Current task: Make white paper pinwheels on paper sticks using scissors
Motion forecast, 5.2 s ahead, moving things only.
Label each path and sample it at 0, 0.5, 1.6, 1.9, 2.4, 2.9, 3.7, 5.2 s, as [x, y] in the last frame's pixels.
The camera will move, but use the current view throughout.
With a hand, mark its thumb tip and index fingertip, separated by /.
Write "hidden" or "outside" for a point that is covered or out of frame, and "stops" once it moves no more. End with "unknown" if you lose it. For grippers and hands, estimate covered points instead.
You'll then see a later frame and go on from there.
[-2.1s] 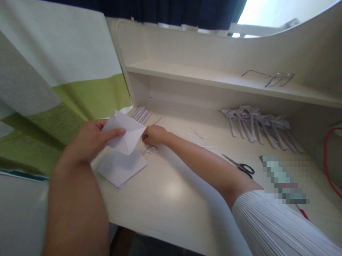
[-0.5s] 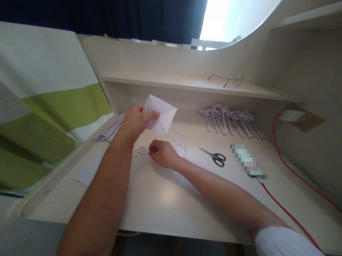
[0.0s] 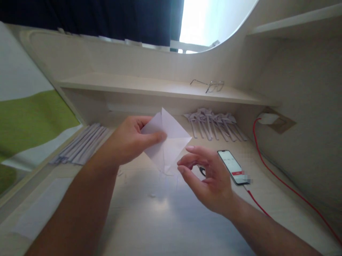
slit white paper square (pinwheel head): [166, 139] [170, 138] [151, 132] [156, 150] [153, 162] [163, 173] [169, 188] [163, 185]
small rolled paper pin: [152, 196] [152, 196] [152, 196] [154, 196] [175, 180] [174, 186] [176, 180] [176, 182]
left hand: [167, 137]/[165, 136] [175, 141]/[172, 138] [152, 133]/[148, 135] [159, 151]/[155, 150] [155, 162]/[151, 159] [165, 171]/[162, 162] [174, 184]/[175, 184] [171, 183]/[173, 185]
right hand: [180, 171]/[181, 153] [183, 152]/[181, 151] [158, 199]/[157, 192] [157, 195]/[157, 197] [178, 178]/[178, 177] [179, 186]/[176, 185] [178, 181]/[176, 182] [183, 184]/[181, 184]

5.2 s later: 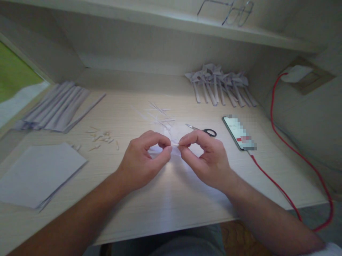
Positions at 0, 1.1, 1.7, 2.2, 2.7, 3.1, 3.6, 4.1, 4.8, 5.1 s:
slit white paper square (pinwheel head): [159, 150] [160, 151] [163, 153] [163, 152] [165, 151] [166, 149] [155, 135] [155, 136] [156, 153] [157, 164]
small rolled paper pin: [176, 146] [175, 148] [174, 148] [174, 147] [172, 146] [172, 145] [175, 144] [174, 149] [171, 149] [169, 149]
left hand: [169, 148]/[171, 150] [167, 150]/[170, 151] [169, 151]/[170, 153] [167, 149]/[169, 151] [169, 148]/[169, 152] [166, 147]/[168, 148] [146, 118]/[145, 117] [155, 131]/[149, 123] [155, 138]/[160, 140] [161, 146]/[167, 149]
right hand: [184, 148]/[181, 149] [182, 150]/[180, 153] [179, 151]/[177, 155] [179, 149]/[177, 150] [178, 148]/[175, 147] [178, 147]/[173, 145] [181, 149]/[176, 146] [179, 151]/[174, 151] [177, 153]/[172, 152] [176, 154]/[170, 153]

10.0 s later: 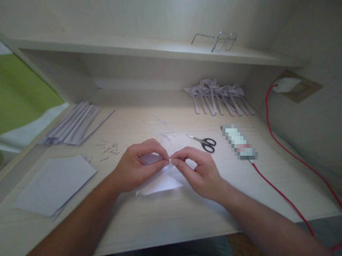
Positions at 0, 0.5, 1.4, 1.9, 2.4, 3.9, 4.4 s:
slit white paper square (pinwheel head): [161, 177] [164, 176] [166, 178] [166, 181] [163, 177] [165, 162] [163, 166]
left hand: [166, 161]/[169, 162] [167, 160]/[170, 160] [165, 158]/[169, 160] [167, 161]/[171, 162] [168, 158]/[169, 158] [160, 151]/[168, 153] [165, 155]/[169, 156]
right hand: [175, 161]/[171, 163] [177, 160]/[174, 157] [175, 160]/[177, 158] [173, 162]/[175, 160] [173, 163]/[171, 158] [176, 162]/[173, 160] [176, 162]/[173, 161]

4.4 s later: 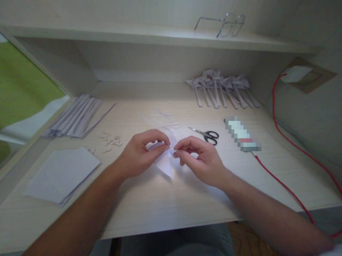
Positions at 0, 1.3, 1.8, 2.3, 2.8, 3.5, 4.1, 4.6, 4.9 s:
slit white paper square (pinwheel head): [166, 156] [166, 158] [167, 157] [167, 157] [168, 159] [172, 140] [170, 145] stops
small rolled paper pin: [174, 151] [174, 151] [173, 149] [173, 150] [174, 149] [182, 137] [176, 147] stops
left hand: [167, 146]/[171, 147] [168, 149]/[171, 150] [169, 149]/[173, 146] [171, 149]/[175, 148] [169, 149]/[173, 148] [160, 138]/[163, 136] [168, 145]/[175, 145] [166, 144]/[170, 145] [166, 146]/[171, 145]
right hand: [179, 153]/[175, 152] [177, 153]/[174, 152] [179, 151]/[175, 150] [178, 152]/[175, 151] [178, 152]/[173, 145] [183, 139]/[184, 138] [179, 150]/[176, 148] stops

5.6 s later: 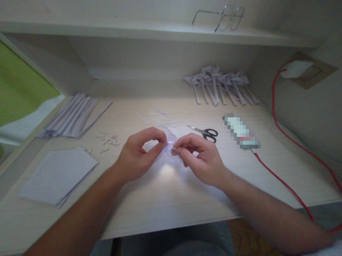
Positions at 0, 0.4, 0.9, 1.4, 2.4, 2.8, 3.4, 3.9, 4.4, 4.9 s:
slit white paper square (pinwheel head): [168, 148] [168, 149] [168, 151] [167, 151] [166, 153] [167, 153] [167, 154] [167, 157] [166, 158] [163, 158]
left hand: [165, 144]/[168, 144] [163, 143]/[169, 144] [167, 146]/[172, 146] [167, 149]/[168, 148] [168, 148]/[170, 149] [167, 146]/[172, 147] [168, 147]/[172, 148] [168, 148]/[172, 151] [169, 149]/[172, 152] [162, 149]/[164, 153]
right hand: [177, 150]/[173, 149] [179, 149]/[176, 148] [177, 151]/[174, 152] [178, 151]/[175, 151] [179, 151]/[175, 151] [179, 152]/[174, 151] [179, 151]/[174, 151] [179, 153]/[173, 156] [177, 155]/[172, 156] [174, 157]/[172, 155]

